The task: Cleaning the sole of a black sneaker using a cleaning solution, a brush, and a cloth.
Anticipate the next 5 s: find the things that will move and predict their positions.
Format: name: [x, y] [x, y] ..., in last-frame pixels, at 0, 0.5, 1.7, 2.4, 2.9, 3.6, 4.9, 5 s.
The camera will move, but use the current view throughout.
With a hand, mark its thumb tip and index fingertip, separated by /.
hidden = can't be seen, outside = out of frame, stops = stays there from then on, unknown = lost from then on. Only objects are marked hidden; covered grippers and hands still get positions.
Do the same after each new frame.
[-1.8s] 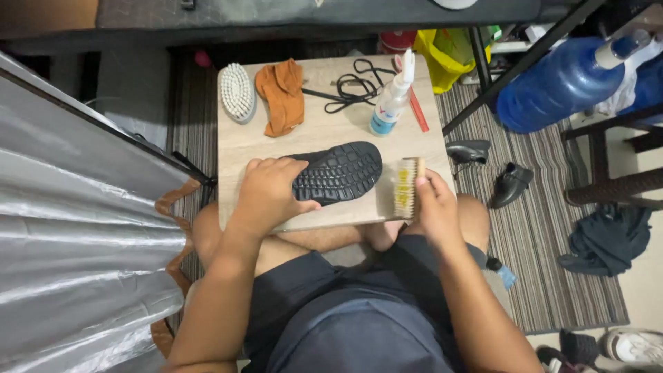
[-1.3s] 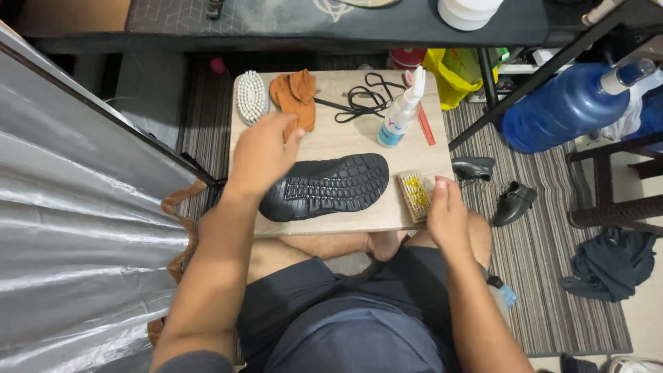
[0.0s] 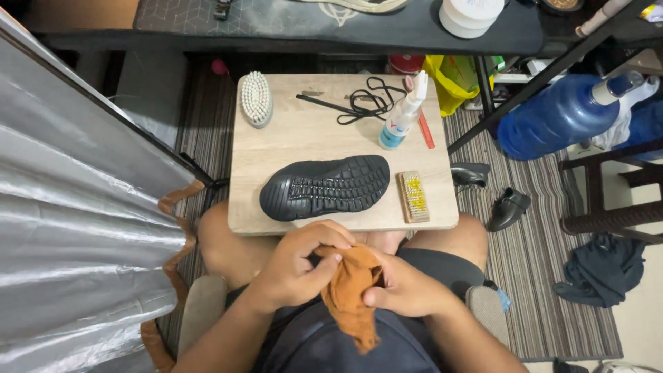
black sneaker: [325, 188] [325, 188] [325, 188] [325, 188] [326, 195] [338, 202] [330, 200] [328, 201]
orange cloth: [352, 290] [363, 262] [364, 229] [424, 194] [340, 224] [304, 254] [334, 219] [325, 226]
left hand: [337, 251]/[346, 249] [349, 228]/[348, 234] [373, 234]/[358, 209] [296, 246]/[235, 176] [321, 237]/[288, 184] [317, 244]/[301, 200] [326, 245]/[290, 201] [324, 243]/[291, 202]
right hand: [368, 296]/[338, 255] [367, 254]/[362, 245] [379, 218]/[364, 207] [438, 187]/[435, 180] [346, 222]/[341, 212] [317, 247]/[315, 236] [340, 224]/[333, 216] [324, 228]/[320, 220]

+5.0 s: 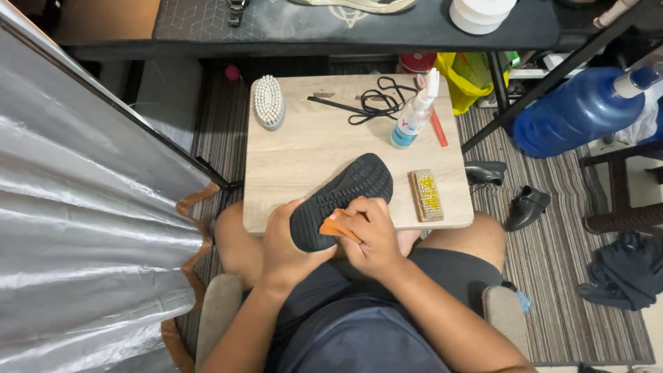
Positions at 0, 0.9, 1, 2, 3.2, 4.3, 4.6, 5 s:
black sneaker: [340, 201] [337, 199] [335, 200] [327, 197] [322, 194] [319, 192] stops
orange cloth: [337, 226] [339, 223] [357, 211] [397, 178] [342, 200] [342, 146] [337, 148] [348, 160]
left hand: [337, 243]/[303, 202] [329, 247]/[298, 202] [327, 250]/[300, 206] [315, 237]/[271, 186] [332, 230]/[306, 201] [326, 228]/[301, 199] stops
right hand: [336, 227]/[332, 220] [346, 222]/[346, 217] [363, 210]/[362, 206] [394, 178]/[400, 174] [344, 205]/[355, 194] [349, 135]/[354, 134] [342, 152]/[339, 136] [352, 169]/[356, 155]

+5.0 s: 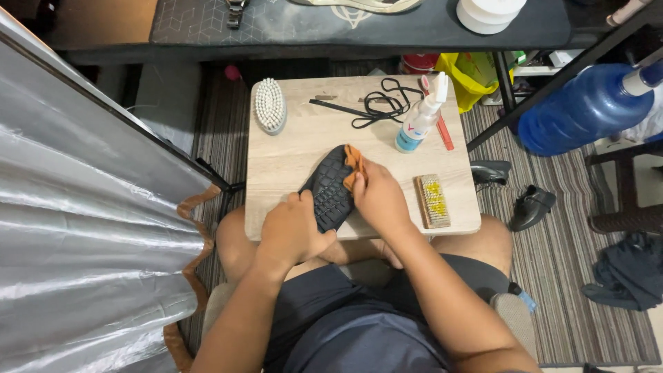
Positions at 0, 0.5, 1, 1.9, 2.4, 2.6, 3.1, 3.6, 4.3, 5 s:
orange cloth: [353, 166] [345, 175] [343, 153] [339, 215] [368, 229] [367, 225] [370, 240] [372, 251] [376, 268] [393, 263]
left hand: [332, 233]/[305, 201] [334, 235]/[307, 205] [331, 233]/[304, 201] [324, 234]/[309, 198] [327, 227]/[321, 179] [349, 214]/[336, 181] [372, 243]/[358, 221] [374, 248]/[360, 215] [350, 271]/[346, 263] [342, 254]/[348, 251]
right hand: [358, 175]/[361, 160] [355, 177]/[352, 166] [352, 154]/[349, 146] [345, 234]/[341, 216] [388, 213]/[377, 207] [396, 213]/[373, 199] [375, 253]/[376, 205] [366, 258]/[360, 245] [401, 249]/[405, 266] [431, 256]/[449, 278]

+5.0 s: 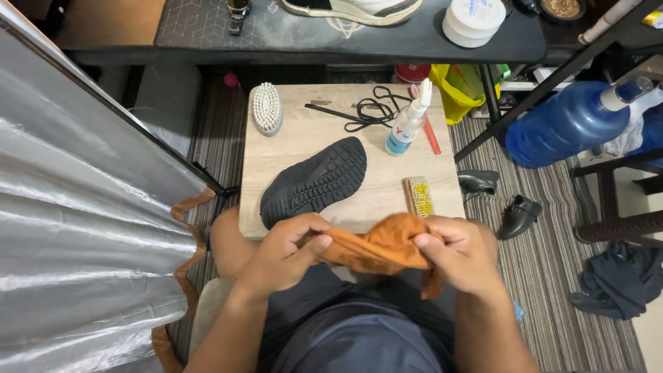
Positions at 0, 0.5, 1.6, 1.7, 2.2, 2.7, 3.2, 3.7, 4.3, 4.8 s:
orange cloth: [379, 248] [370, 260] [368, 270] [383, 261] [404, 230] [391, 233] [362, 263] [364, 267] [369, 262] [355, 258]
left hand: [331, 238]/[337, 237] [349, 283]/[338, 262] [335, 279]/[345, 263] [324, 272]/[331, 252] [276, 223]/[276, 234] [262, 206]/[271, 205] [358, 231]/[368, 221] [366, 244]/[368, 224] [363, 246]/[361, 226] [329, 238]/[338, 229]
right hand: [414, 242]/[431, 263] [398, 289]/[389, 234] [420, 254]/[416, 253] [449, 240]/[448, 240] [529, 200]/[532, 199] [556, 227]/[544, 244] [381, 245]/[368, 246] [375, 241]/[368, 238] [375, 247]/[361, 242] [374, 259]/[373, 252]

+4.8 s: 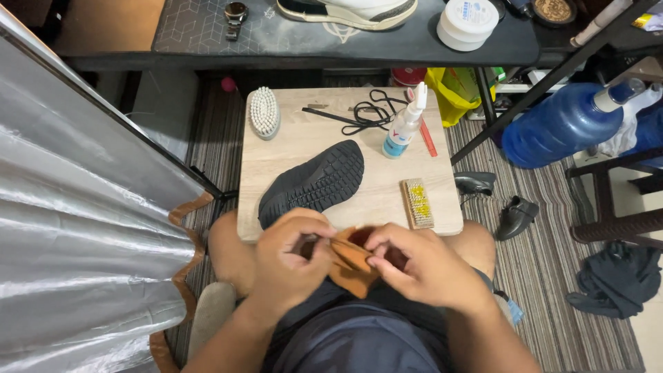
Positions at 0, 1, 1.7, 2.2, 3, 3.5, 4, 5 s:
orange cloth: [351, 261] [351, 235] [358, 245] [355, 263] [381, 269] [347, 254] [346, 256] [355, 256]
left hand: [326, 242]/[335, 233] [286, 213]/[296, 213] [289, 224]/[300, 215] [269, 272]/[298, 250] [281, 256]/[349, 242] [296, 258]/[338, 238] [304, 251]/[328, 245] [292, 211]/[327, 233]
right hand: [371, 262]/[370, 255] [423, 220]/[411, 218] [442, 218]/[437, 211] [436, 238]/[429, 229] [450, 175]/[444, 179] [407, 219]/[359, 243] [405, 247]/[394, 236] [421, 238]/[401, 230]

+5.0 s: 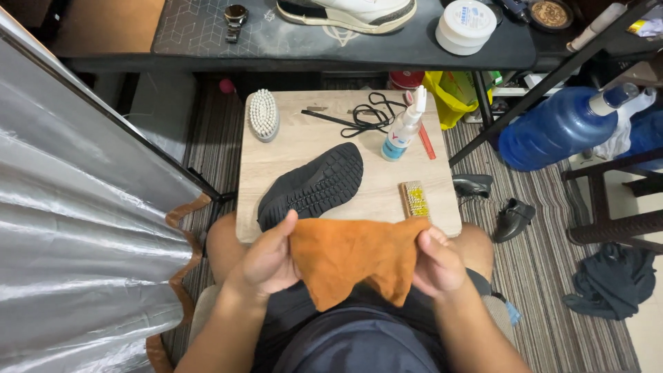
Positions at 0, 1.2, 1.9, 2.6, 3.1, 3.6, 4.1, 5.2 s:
orange cloth: [356, 257] [379, 174] [369, 229] [366, 236] [380, 251] [381, 270] [383, 285] [355, 293]
left hand: [293, 212]/[328, 233] [313, 158]/[318, 127] [321, 223]/[327, 185] [323, 233]/[307, 210] [340, 246]/[352, 238] [330, 253]/[326, 252] [333, 265]/[351, 228] [367, 303]/[331, 282]
right hand: [422, 239]/[402, 231] [460, 148]/[445, 150] [415, 193]/[407, 175] [409, 222]/[389, 218] [406, 245]/[393, 231] [432, 243]/[435, 249] [423, 252]/[417, 255] [371, 266]/[359, 260]

